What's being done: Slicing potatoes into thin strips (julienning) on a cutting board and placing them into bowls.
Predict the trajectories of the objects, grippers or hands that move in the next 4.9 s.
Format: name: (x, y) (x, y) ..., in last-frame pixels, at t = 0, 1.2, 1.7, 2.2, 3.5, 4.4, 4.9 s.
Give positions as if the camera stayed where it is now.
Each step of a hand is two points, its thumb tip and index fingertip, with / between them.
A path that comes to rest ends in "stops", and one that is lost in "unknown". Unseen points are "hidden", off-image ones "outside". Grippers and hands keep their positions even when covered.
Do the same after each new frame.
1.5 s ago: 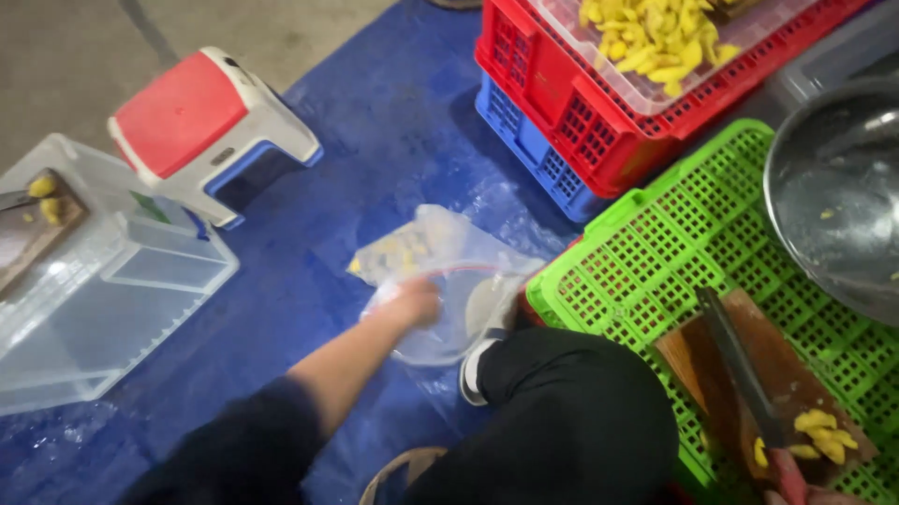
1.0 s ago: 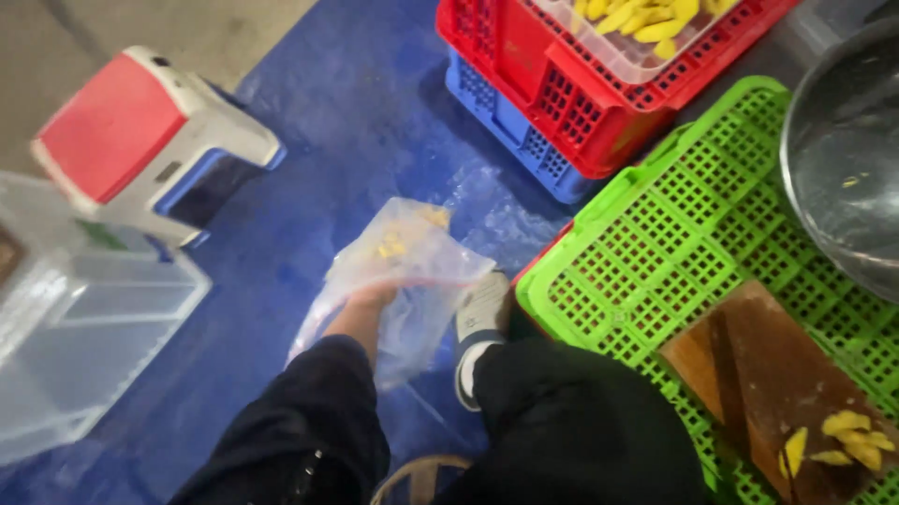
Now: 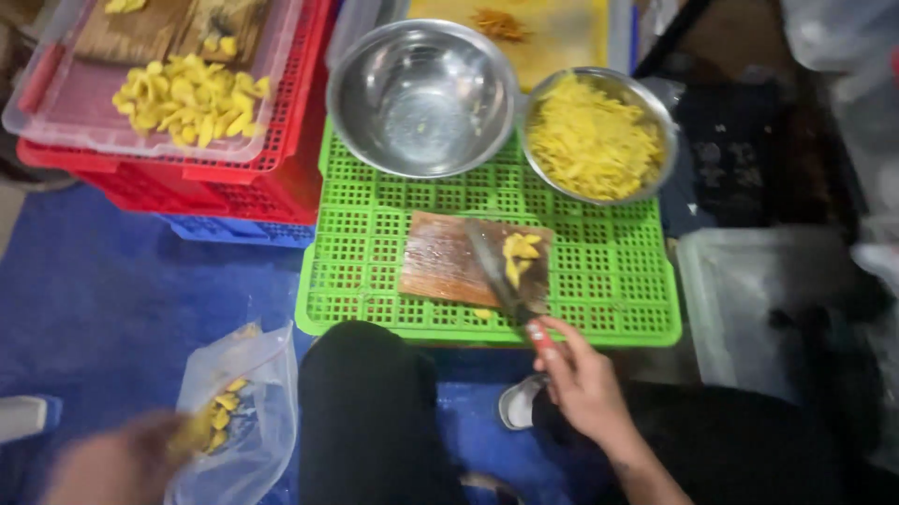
red-handled knife: (511, 302) (504, 290) (505, 292) (498, 303) (496, 303) (557, 317) (578, 300)
peeled yellow potato piece: (187, 435) (476, 263) (475, 264) (475, 264) (472, 269) (484, 273) (493, 276)
left hand: (200, 427)/(190, 420) (481, 283)/(471, 258) (482, 282)/(472, 260) (481, 280)/(471, 266) (481, 282)/(470, 265) (516, 270)/(530, 269) (507, 265)/(518, 263)
right hand: (546, 348)/(540, 323) (524, 365)/(525, 312) (529, 364)/(534, 319) (520, 374)/(528, 327) (518, 375)/(524, 331) (580, 377)/(570, 329) (602, 376)/(597, 324)

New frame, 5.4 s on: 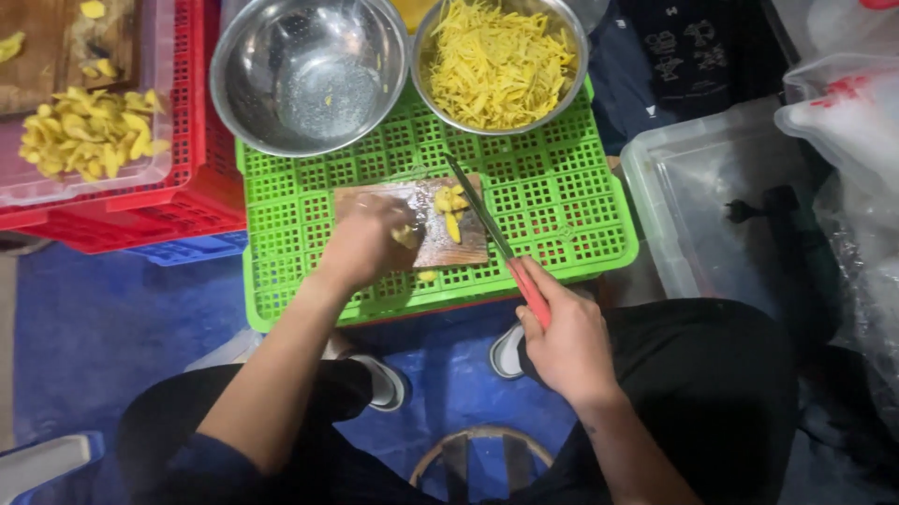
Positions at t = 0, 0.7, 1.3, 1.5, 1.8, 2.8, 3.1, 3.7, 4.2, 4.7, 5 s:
red-handled knife: (499, 238) (438, 281) (426, 288) (422, 290) (428, 287) (411, 278) (410, 276) (409, 276) (401, 282) (397, 265) (401, 266)
peeled yellow potato piece: (405, 236) (396, 231) (376, 231) (376, 235) (381, 237) (379, 244) (380, 243) (381, 241) stops
left hand: (408, 244)/(413, 228) (378, 230)/(379, 222) (380, 240)/(376, 230) (375, 242)/(378, 232) (383, 239)/(381, 235) stops
right hand: (522, 315)/(523, 258) (464, 353)/(463, 292) (458, 356)/(451, 299) (452, 359)/(446, 299) (459, 355)/(454, 295) (459, 369)/(431, 309) (457, 367)/(430, 308) (458, 374)/(429, 310) (433, 351)/(414, 308) (426, 334)/(411, 280) (431, 329)/(411, 278)

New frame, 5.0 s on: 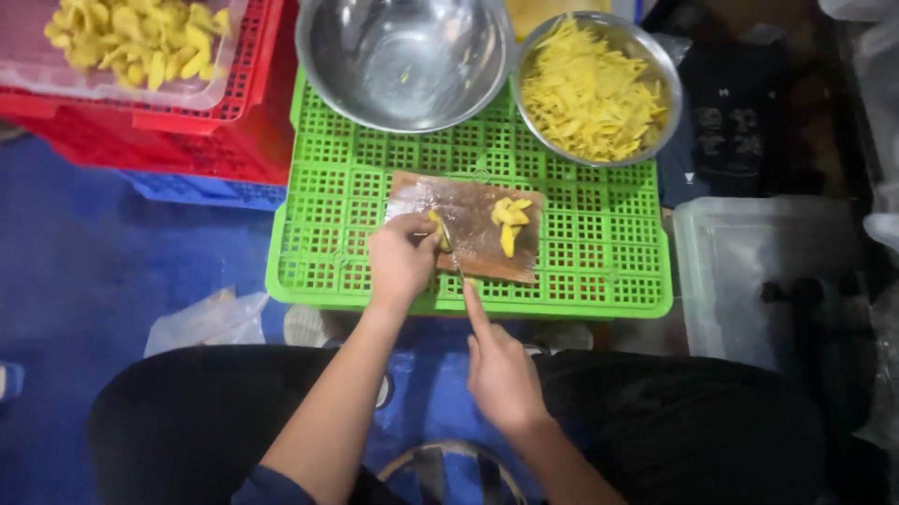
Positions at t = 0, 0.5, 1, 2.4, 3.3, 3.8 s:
red-handled knife: (459, 267) (501, 274) (528, 283) (494, 283) (469, 285) (466, 277)
peeled yellow potato piece: (438, 230) (455, 243) (455, 243) (442, 226) stops
left hand: (440, 232)/(437, 226) (468, 221)/(475, 185) (494, 226)/(498, 228) (438, 235)/(439, 220) (437, 236)/(438, 228) (439, 234)/(437, 227)
right hand: (475, 338)/(468, 282) (525, 344)/(507, 299) (562, 356)/(540, 310) (517, 368)/(518, 315) (485, 349)/(495, 342) (484, 351)/(494, 327)

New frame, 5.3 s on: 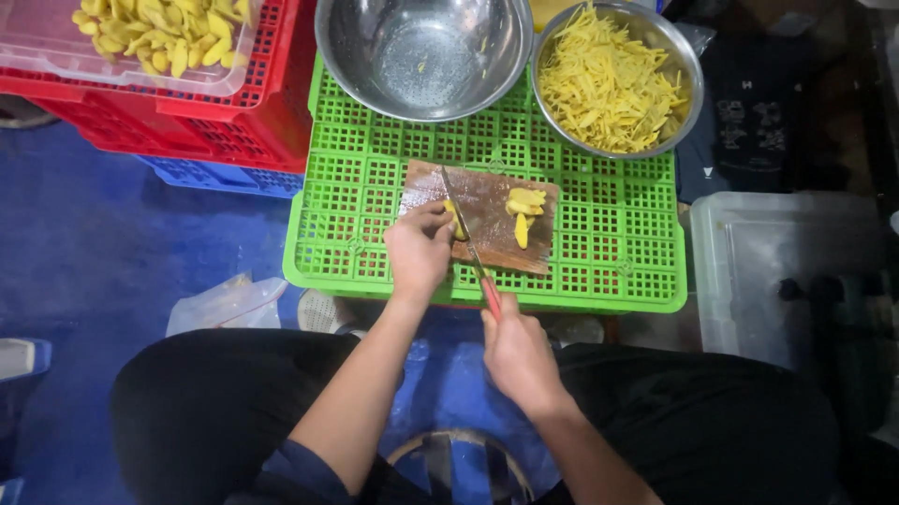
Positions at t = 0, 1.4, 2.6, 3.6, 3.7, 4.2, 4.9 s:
right hand: (488, 312)/(499, 308) (492, 330)/(504, 325) (498, 307)/(506, 302) (492, 319)/(498, 316) (493, 322)/(500, 320) (485, 309)/(496, 304) (481, 293)/(489, 275)

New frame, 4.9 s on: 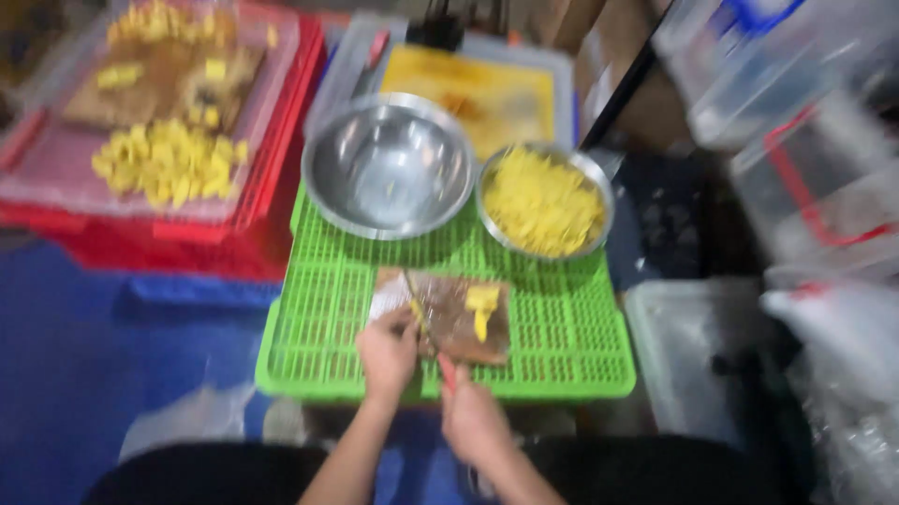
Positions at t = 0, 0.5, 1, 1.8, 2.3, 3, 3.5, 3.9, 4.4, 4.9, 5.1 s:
red-handled knife: (431, 337) (435, 342) (439, 341) (436, 353) (431, 344) (432, 346) (434, 350) (444, 352) (438, 350) (438, 353) (445, 356)
right hand: (444, 390)/(451, 371) (455, 404)/(466, 393) (456, 400)/(464, 394) (454, 416)/(463, 408) (447, 409)/(462, 399) (445, 403)/(456, 395) (450, 411)/(463, 407) (461, 413)/(472, 406) (457, 415)/(465, 412) (458, 419)/(468, 423) (459, 419)/(470, 425)

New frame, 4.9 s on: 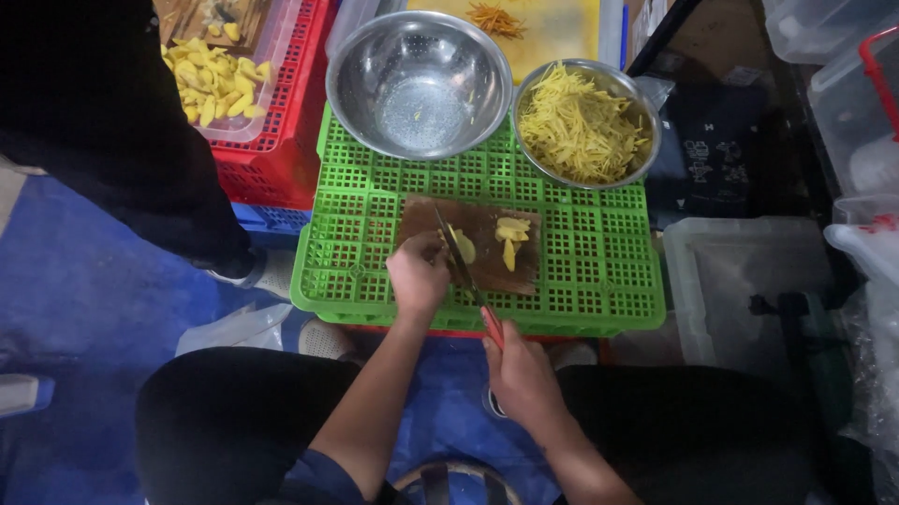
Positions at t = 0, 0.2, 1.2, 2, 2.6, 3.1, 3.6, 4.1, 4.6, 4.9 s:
red-handled knife: (468, 278) (474, 281) (464, 278) (460, 275) (463, 271) (456, 259) (463, 260) (458, 260) (466, 273) (464, 275)
peeled yellow potato piece: (447, 245) (448, 244) (447, 244) (447, 247) (445, 248) (446, 247) (453, 251) (438, 241) (499, 257) (499, 257)
left hand: (440, 253)/(442, 242) (437, 254)/(440, 241) (444, 250)/(446, 245) (444, 250)/(445, 242) (449, 254)/(446, 245) (466, 257)/(445, 239) (469, 264)/(445, 238) (443, 250)/(435, 235) (468, 229)/(476, 218) (430, 243)/(437, 245)
right hand: (486, 340)/(495, 344) (487, 340)/(497, 347) (483, 344)/(496, 340) (474, 336)/(486, 332) (476, 327)/(487, 322) (468, 314)/(478, 308) (471, 314)/(480, 309) (475, 321)/(485, 308) (487, 333)/(496, 310) (491, 343)/(494, 312)

